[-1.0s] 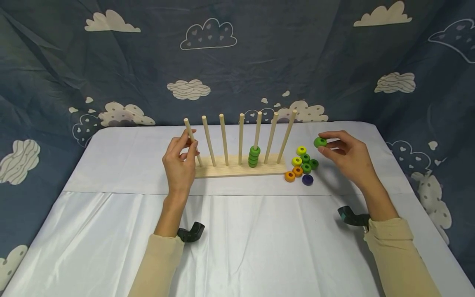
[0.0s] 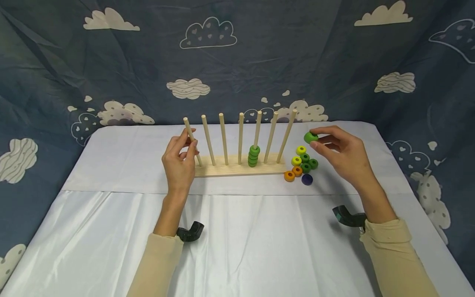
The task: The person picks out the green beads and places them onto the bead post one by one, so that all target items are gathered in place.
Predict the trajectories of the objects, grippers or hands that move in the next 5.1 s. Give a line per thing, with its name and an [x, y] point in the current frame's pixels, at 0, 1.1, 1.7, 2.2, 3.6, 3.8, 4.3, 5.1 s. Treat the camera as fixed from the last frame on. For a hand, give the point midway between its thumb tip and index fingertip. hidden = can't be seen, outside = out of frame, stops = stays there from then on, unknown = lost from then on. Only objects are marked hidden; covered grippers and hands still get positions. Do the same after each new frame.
green wooden bead: [311, 138] [295, 133] [285, 131] [277, 130] [268, 115] [266, 113] [264, 111] [261, 111]
right hand: [316, 138] [304, 134] [293, 132] [285, 132] [275, 116] [273, 116] [270, 114] [268, 114]

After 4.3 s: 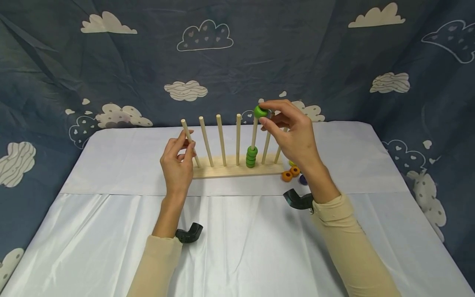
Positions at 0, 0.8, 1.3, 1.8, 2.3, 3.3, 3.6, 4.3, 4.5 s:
green wooden bead: [260, 112] [258, 112] [253, 145] stops
right hand: [267, 115] [265, 115] [267, 118] [276, 120] [285, 122] [301, 128] [305, 130] [308, 136] [308, 137]

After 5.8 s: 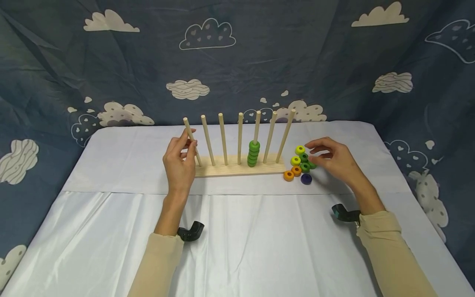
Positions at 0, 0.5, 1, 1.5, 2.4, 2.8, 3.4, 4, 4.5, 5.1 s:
green wooden bead: [312, 164] [312, 164] [313, 163] [312, 164] [314, 165] [315, 158] [314, 148] [308, 143] [301, 142] [294, 139]
right hand: [313, 152] [313, 156] [315, 164] [317, 164] [316, 163] [317, 157] [317, 147] [313, 144] [307, 142] [301, 139]

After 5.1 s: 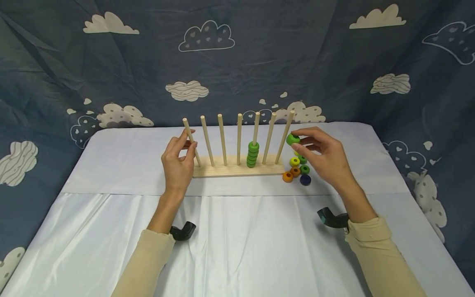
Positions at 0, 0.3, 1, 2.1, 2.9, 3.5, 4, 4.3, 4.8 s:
green wooden bead: [293, 139] [290, 139] [280, 134] [271, 125] [268, 116] [264, 113] [257, 114] stops
right hand: [300, 140] [296, 139] [288, 135] [279, 126] [275, 117] [271, 116] [265, 118] stops

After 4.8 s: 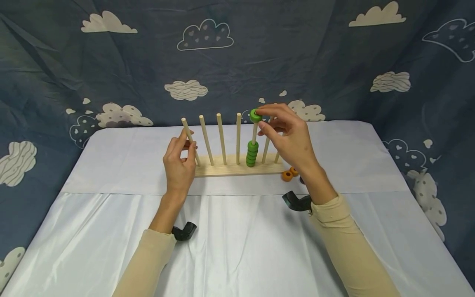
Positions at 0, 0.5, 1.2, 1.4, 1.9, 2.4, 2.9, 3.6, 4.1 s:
green wooden bead: [256, 116] [254, 140] stops
right hand: [264, 120] [272, 120] [289, 123] [292, 124] [298, 130] [303, 134] [305, 138] [306, 142] [308, 143]

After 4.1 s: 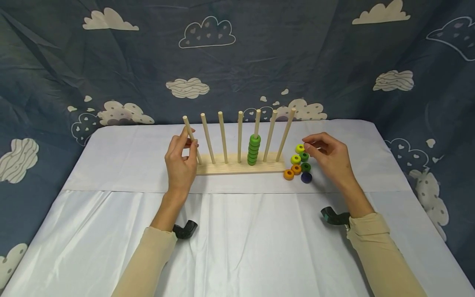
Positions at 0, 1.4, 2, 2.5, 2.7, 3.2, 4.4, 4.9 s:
green wooden bead: [304, 157] [303, 155] [303, 155] [304, 154] [304, 155] [304, 154] [306, 145] [306, 141]
right hand: [310, 142] [311, 151] [311, 153] [311, 153] [311, 153] [310, 152] [310, 145] [310, 141]

